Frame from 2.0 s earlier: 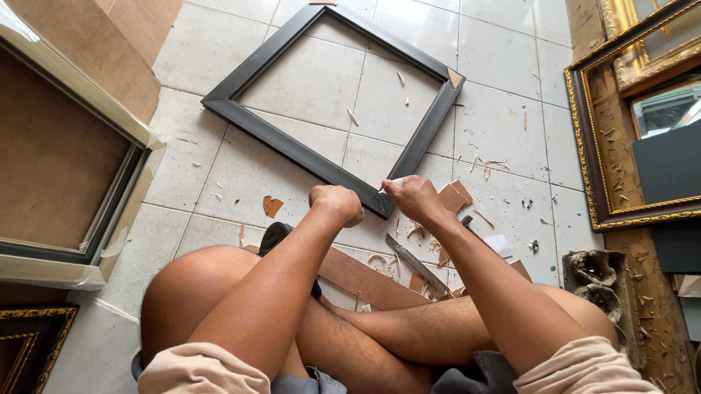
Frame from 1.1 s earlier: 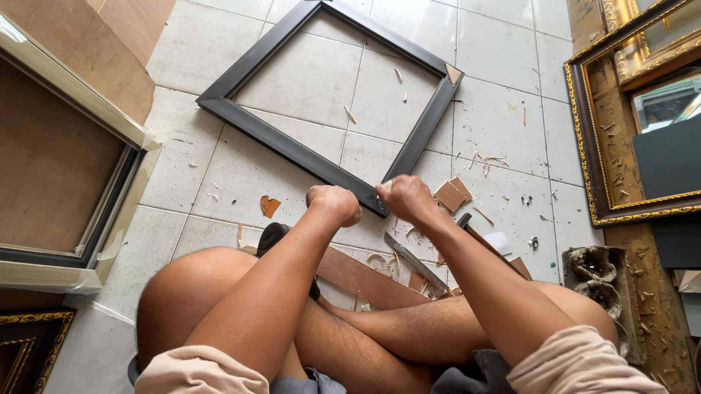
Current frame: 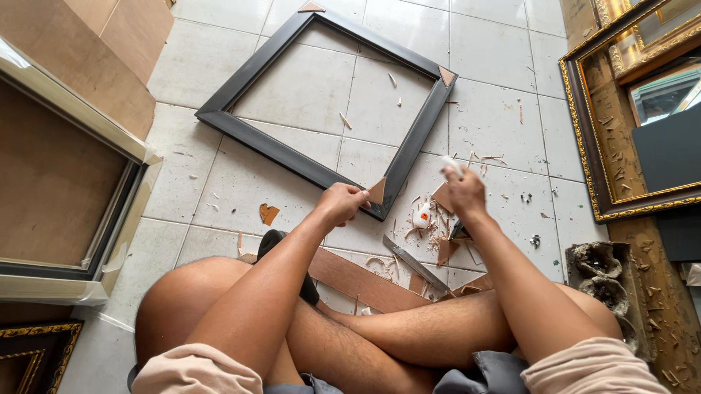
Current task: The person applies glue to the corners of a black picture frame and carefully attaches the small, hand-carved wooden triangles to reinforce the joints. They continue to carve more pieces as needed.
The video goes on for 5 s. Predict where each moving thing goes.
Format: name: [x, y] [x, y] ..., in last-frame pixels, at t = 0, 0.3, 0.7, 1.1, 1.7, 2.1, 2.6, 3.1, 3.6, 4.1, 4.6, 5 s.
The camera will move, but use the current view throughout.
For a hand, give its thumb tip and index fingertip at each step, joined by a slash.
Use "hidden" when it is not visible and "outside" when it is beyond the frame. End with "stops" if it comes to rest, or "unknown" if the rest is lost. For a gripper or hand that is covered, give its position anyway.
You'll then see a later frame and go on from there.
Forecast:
small white glue bottle: [452, 167] [477, 183] [496, 199] stops
small wooden triangle: [377, 192] [376, 199] [379, 202] [378, 204] [374, 206] [374, 205] [375, 203] [374, 203] [375, 204] [375, 205] [375, 203] [496, 113]
left hand: [367, 196]/[369, 206] [368, 195]/[367, 209] [372, 194]/[369, 211] [354, 167]/[342, 182] [360, 205]/[360, 190] [354, 240]/[372, 206] [359, 246]/[374, 207] [364, 252]/[375, 205] [366, 244]/[375, 205] [364, 232]/[373, 205] [358, 209]/[352, 193] [335, 168]/[330, 160]
right hand: [443, 169]/[443, 172] [470, 180]/[489, 173] [387, 213]/[395, 184] [387, 213]/[398, 183] [389, 222]/[392, 193] [386, 232]/[388, 200] [381, 236]/[383, 204] [382, 232]/[382, 201] [395, 216]/[385, 201] [393, 225]/[385, 200] [386, 213]/[386, 213] [335, 197]/[329, 181]

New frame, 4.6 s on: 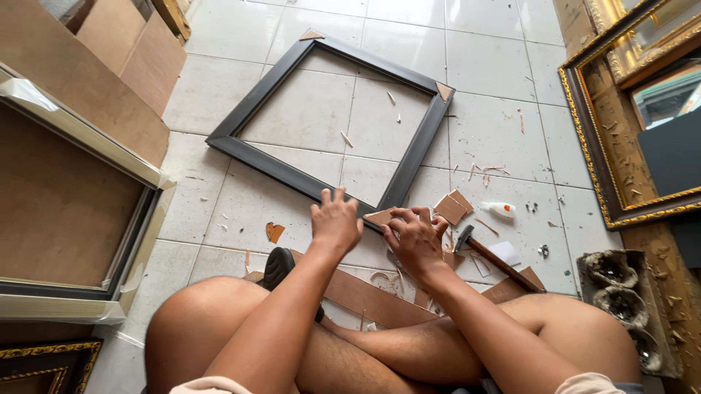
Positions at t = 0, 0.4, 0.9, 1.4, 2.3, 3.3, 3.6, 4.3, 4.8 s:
black picture frame: [334, 128] [332, 117] [363, 105] [377, 107] [393, 126] stops
small wooden triangle: [380, 218] [499, 125] stops
small wooden triangle: hidden hidden hidden hidden [459, 162] [383, 252] [383, 241] [405, 256] [383, 254]
metal utility knife: [418, 278] [418, 278] [418, 278] [418, 278] [418, 278] [416, 261] [424, 244] [428, 238] [409, 250]
left hand: [360, 224]/[354, 209] [335, 186]/[330, 179] [343, 191]/[333, 173] [364, 237]/[352, 203] [397, 139]/[383, 120] [378, 243]/[381, 258] [395, 247]/[377, 249] [418, 270]/[409, 261] [382, 241]/[388, 259]
right hand: [386, 228]/[388, 228] [337, 214]/[331, 198] [414, 180]/[398, 155] [401, 178]/[381, 172] [458, 157]/[452, 143] [418, 289]/[425, 281] [425, 261]/[420, 256] [412, 246]/[413, 248] [399, 257]/[399, 264]

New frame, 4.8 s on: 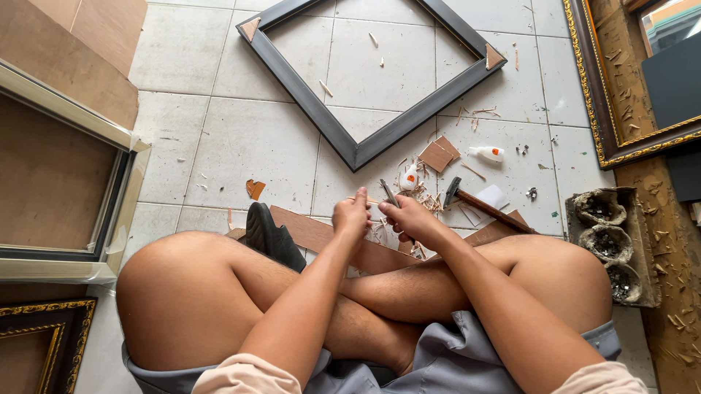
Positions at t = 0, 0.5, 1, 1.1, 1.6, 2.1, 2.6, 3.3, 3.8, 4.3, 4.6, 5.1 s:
metal utility knife: [391, 197] [394, 202] [388, 215] [388, 214] [387, 211] [385, 213] [387, 215] [385, 215] [384, 214] [382, 211] [384, 211] [415, 241]
left hand: [364, 190]/[371, 207] [352, 199]/[360, 207] [354, 197]/[361, 206] [355, 199]/[362, 206] [355, 198]/[363, 207] [357, 199]/[363, 207] [357, 198]/[358, 206] [354, 198]/[357, 205] [355, 198]/[360, 205] [355, 197]/[358, 205] [360, 192]/[368, 207] [388, 201]/[371, 192]
right hand: [380, 204]/[380, 211] [399, 213]/[399, 218] [394, 224]/[400, 226] [395, 223]/[400, 226] [397, 218]/[400, 224] [398, 221]/[400, 227] [396, 224]/[402, 230] [391, 224]/[398, 232] [390, 224]/[397, 234] [388, 218]/[394, 228] [387, 218]/[394, 227] [415, 202]/[417, 199]

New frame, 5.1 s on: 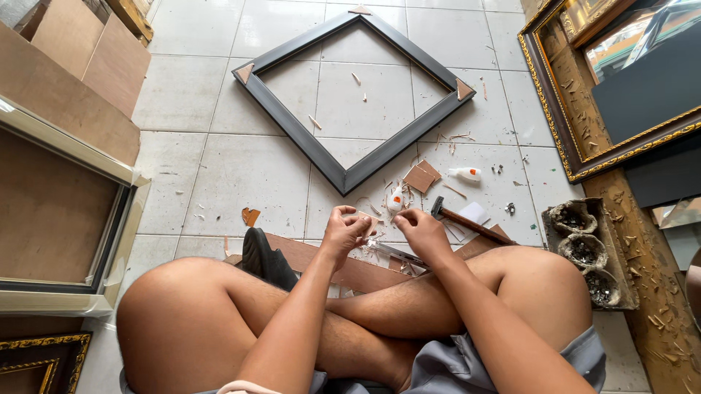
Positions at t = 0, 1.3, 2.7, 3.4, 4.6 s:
small white glue bottle: [467, 174] [467, 174] [467, 174] [467, 174] [363, 163]
small wooden triangle: [359, 219] [355, 222] [357, 222] [379, 211] hidden
metal utility knife: [399, 255] [377, 233] [373, 230] [404, 255] [404, 255]
left hand: [371, 218]/[355, 211] [346, 217]/[356, 229] [347, 220]/[352, 229] [371, 197]/[374, 220] [341, 221]/[335, 216]
right hand: [396, 217]/[398, 215] [380, 242]/[391, 248] [371, 236]/[385, 246] [389, 200]/[389, 204] [352, 169]/[367, 173]

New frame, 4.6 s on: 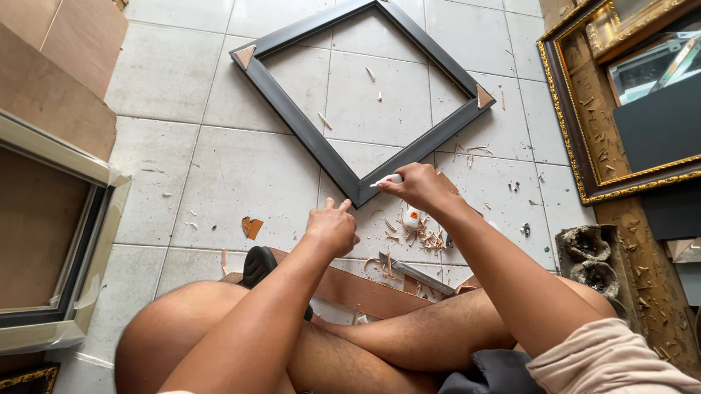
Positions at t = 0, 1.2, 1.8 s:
small white glue bottle: [390, 181] [379, 170] [377, 171]
right hand: [380, 189]/[393, 191] [372, 166]/[381, 183] [365, 174]/[380, 184]

